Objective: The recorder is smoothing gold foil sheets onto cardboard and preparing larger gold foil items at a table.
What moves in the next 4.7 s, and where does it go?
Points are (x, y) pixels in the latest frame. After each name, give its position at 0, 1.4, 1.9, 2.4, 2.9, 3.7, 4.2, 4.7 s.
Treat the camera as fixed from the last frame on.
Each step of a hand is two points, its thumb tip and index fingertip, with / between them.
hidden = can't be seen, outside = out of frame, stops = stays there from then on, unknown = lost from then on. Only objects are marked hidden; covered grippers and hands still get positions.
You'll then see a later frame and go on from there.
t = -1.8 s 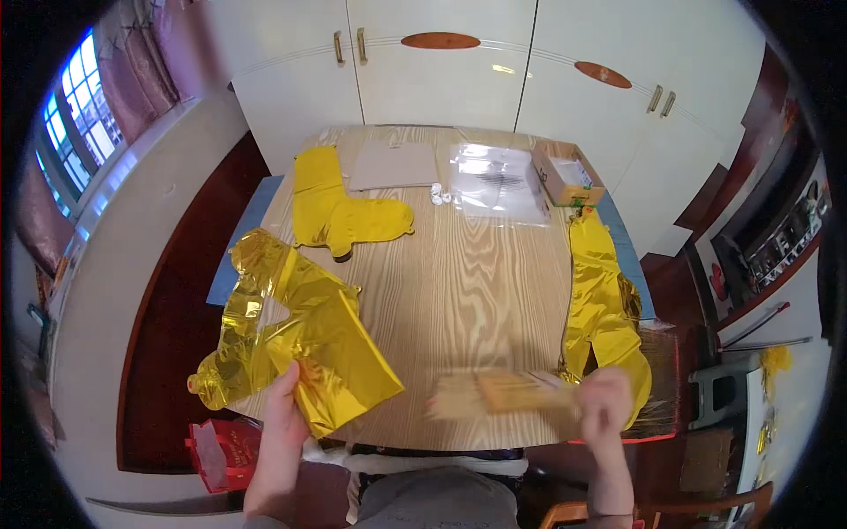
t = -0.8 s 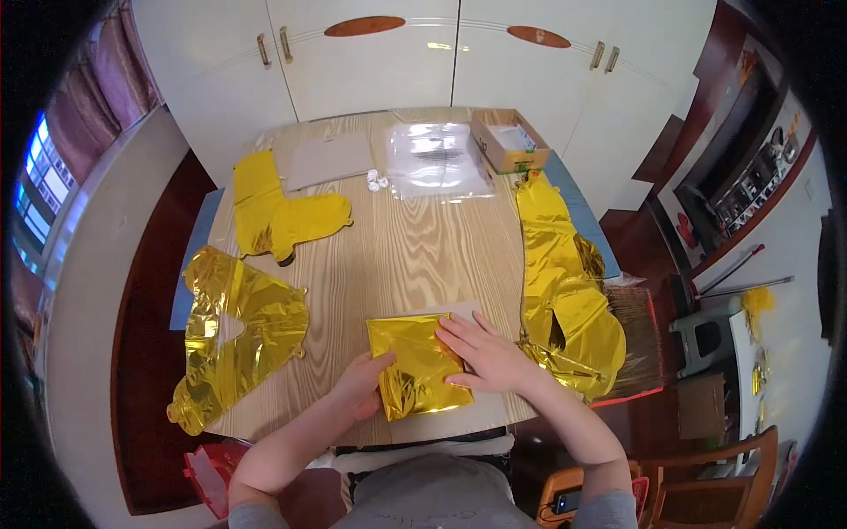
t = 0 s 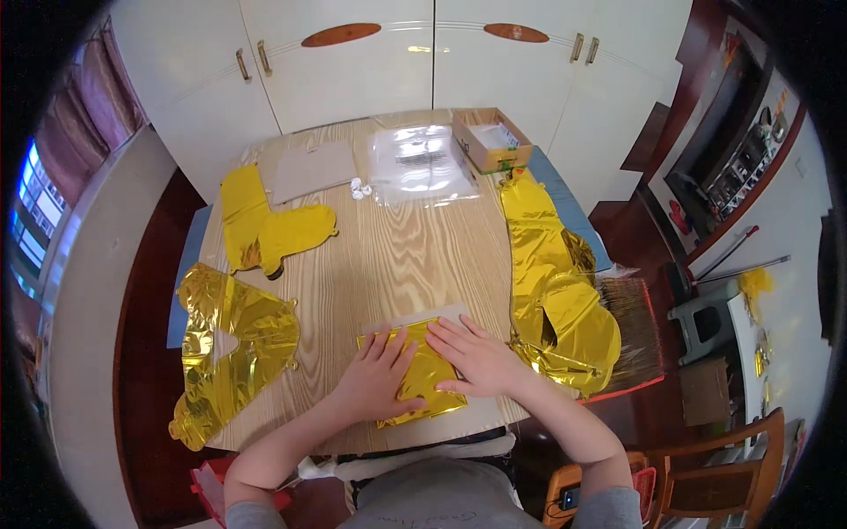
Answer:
right hand: (439, 388)/(433, 335) (455, 445)/(448, 420) (451, 446)/(447, 416) (443, 447)/(447, 415) (431, 448)/(438, 414) (443, 445)/(449, 412) (437, 447)/(434, 414) (444, 452)/(457, 415)

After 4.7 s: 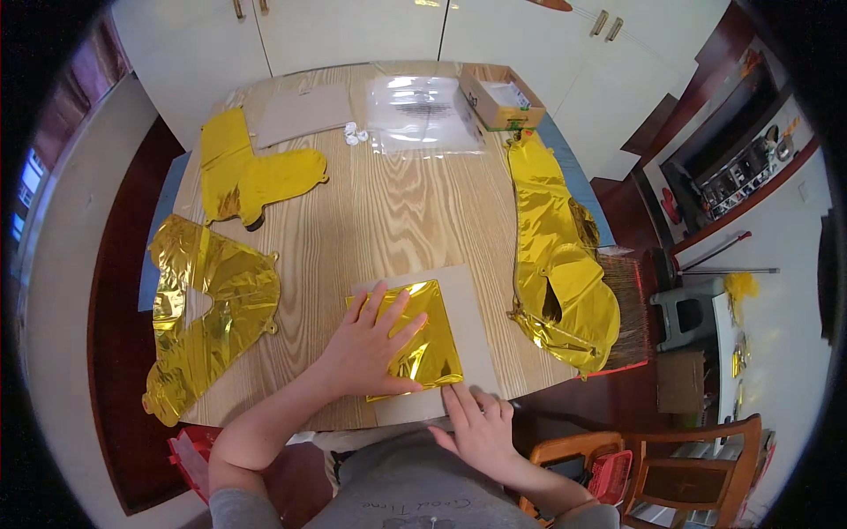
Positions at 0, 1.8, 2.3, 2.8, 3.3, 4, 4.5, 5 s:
right hand: (434, 427)/(450, 389) (451, 407)/(445, 387) (439, 411)/(445, 385) (449, 419)/(454, 388) (451, 411)/(448, 381) (450, 413)/(444, 387) (445, 416)/(439, 391) (437, 418)/(439, 389)

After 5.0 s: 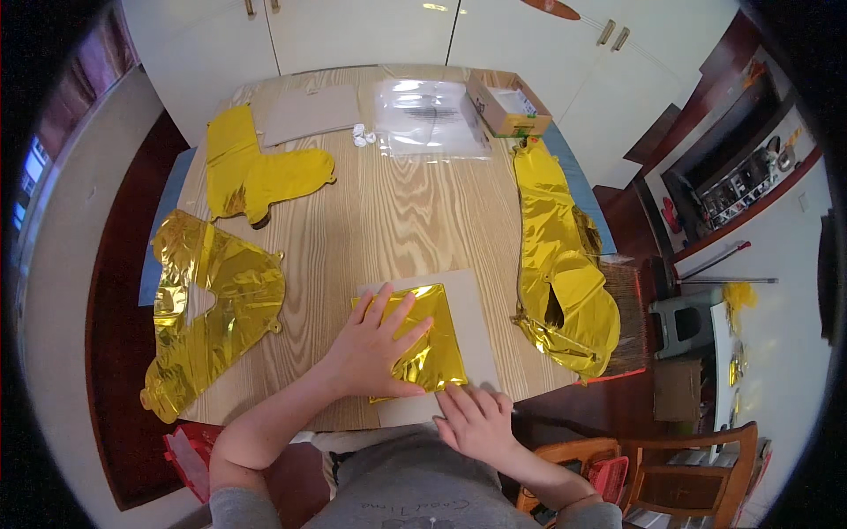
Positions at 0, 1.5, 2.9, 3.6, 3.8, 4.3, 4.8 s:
folded gold foil balloon: (410, 341) (410, 341) (410, 341) (410, 341) (408, 344) (393, 360) (302, 432)
grey-brown cardboard sheet: (427, 348) (427, 348) (427, 348) (427, 348) (421, 349) (413, 361) (341, 404)
right hand: (438, 420)/(441, 392) (426, 424)/(440, 392) (442, 419)/(442, 390) (435, 340)/(429, 294) (433, 343)/(433, 292) (417, 345)/(410, 296) (420, 182)/(439, 147)

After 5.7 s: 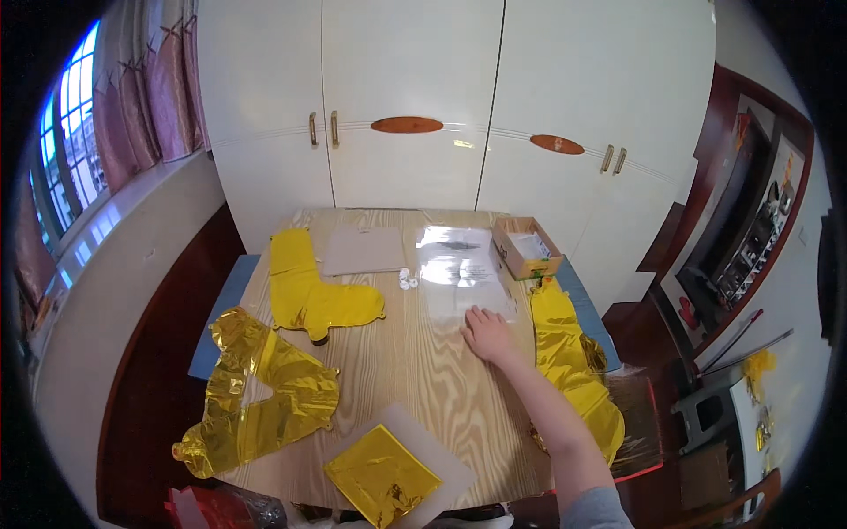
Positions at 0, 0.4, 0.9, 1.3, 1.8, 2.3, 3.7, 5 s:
folded gold foil balloon: (383, 476) (383, 476) (383, 476) (378, 485) (379, 488) (362, 474) (354, 483) (363, 477)
grey-brown cardboard sheet: (398, 471) (398, 471) (398, 471) (395, 481) (395, 484) (374, 473) (369, 481) (379, 477)
clear plastic bag with printed warning: (463, 282) (462, 274) (461, 323) (458, 343) (458, 358) (453, 388) (428, 422) (409, 457)
left hand: outside/(426, 528) (402, 511)/(412, 511) (395, 516)/(404, 515) (391, 528)/(393, 521) (385, 527)/(384, 513) (390, 521)/(389, 510) (408, 519)/(409, 511) (413, 525)/(426, 527)
right hand: (462, 330)/(469, 310) (454, 313)/(461, 306) (445, 370)/(452, 358) (446, 395)/(449, 373) (451, 397)/(451, 393) (426, 428)/(430, 422) (412, 465)/(411, 457) (413, 512)/(405, 502)

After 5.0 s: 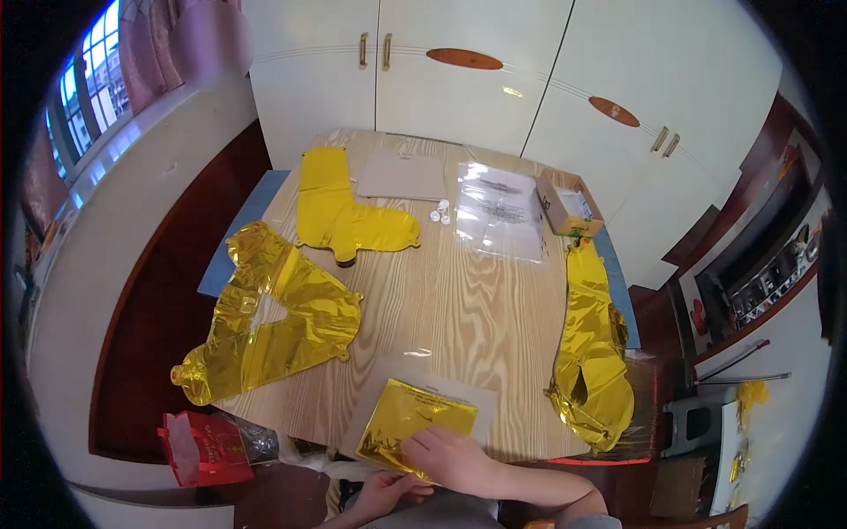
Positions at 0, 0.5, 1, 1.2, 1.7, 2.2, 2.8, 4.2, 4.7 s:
folded gold foil balloon: (417, 427) (414, 418) (411, 414) (412, 408) (411, 395) (449, 351) (457, 331) stops
grey-brown cardboard sheet: (421, 426) (418, 420) (414, 414) (414, 407) (413, 395) (452, 352) (459, 332) stops
clear plastic bag with printed warning: (431, 401) (421, 405) (417, 403) (416, 399) (413, 392) (453, 350) (461, 328) stops
left hand: (413, 473)/(424, 477) (417, 469)/(423, 477) (416, 474)/(423, 479) (416, 473)/(421, 479) (408, 478)/(408, 486) (424, 385)/(433, 372) (439, 373)/(449, 360) (442, 362)/(446, 351) (441, 361)/(444, 351)
right hand: (418, 461)/(413, 449) (423, 478)/(406, 449) (425, 473)/(407, 447) (426, 465)/(412, 445) (430, 449)/(425, 430) (469, 404)/(462, 391) (545, 255)/(544, 250) (464, 387)/(466, 378) (455, 398)/(454, 378)

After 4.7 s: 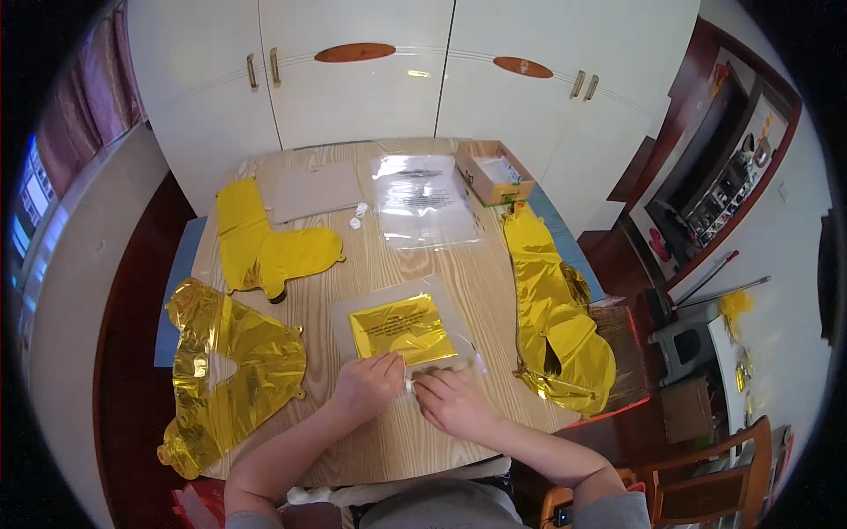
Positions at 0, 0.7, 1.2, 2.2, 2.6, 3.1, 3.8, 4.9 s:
small white round sticker: (410, 385) (409, 404) (411, 393) (415, 373) hidden hidden hidden hidden
right hand: (424, 405)/(415, 386) (426, 405)/(422, 396) (445, 409)/(448, 394) (429, 395)/(422, 377) (408, 409)/(413, 370) (396, 410)/(403, 364) (410, 404)/(411, 368) (408, 408)/(405, 374)

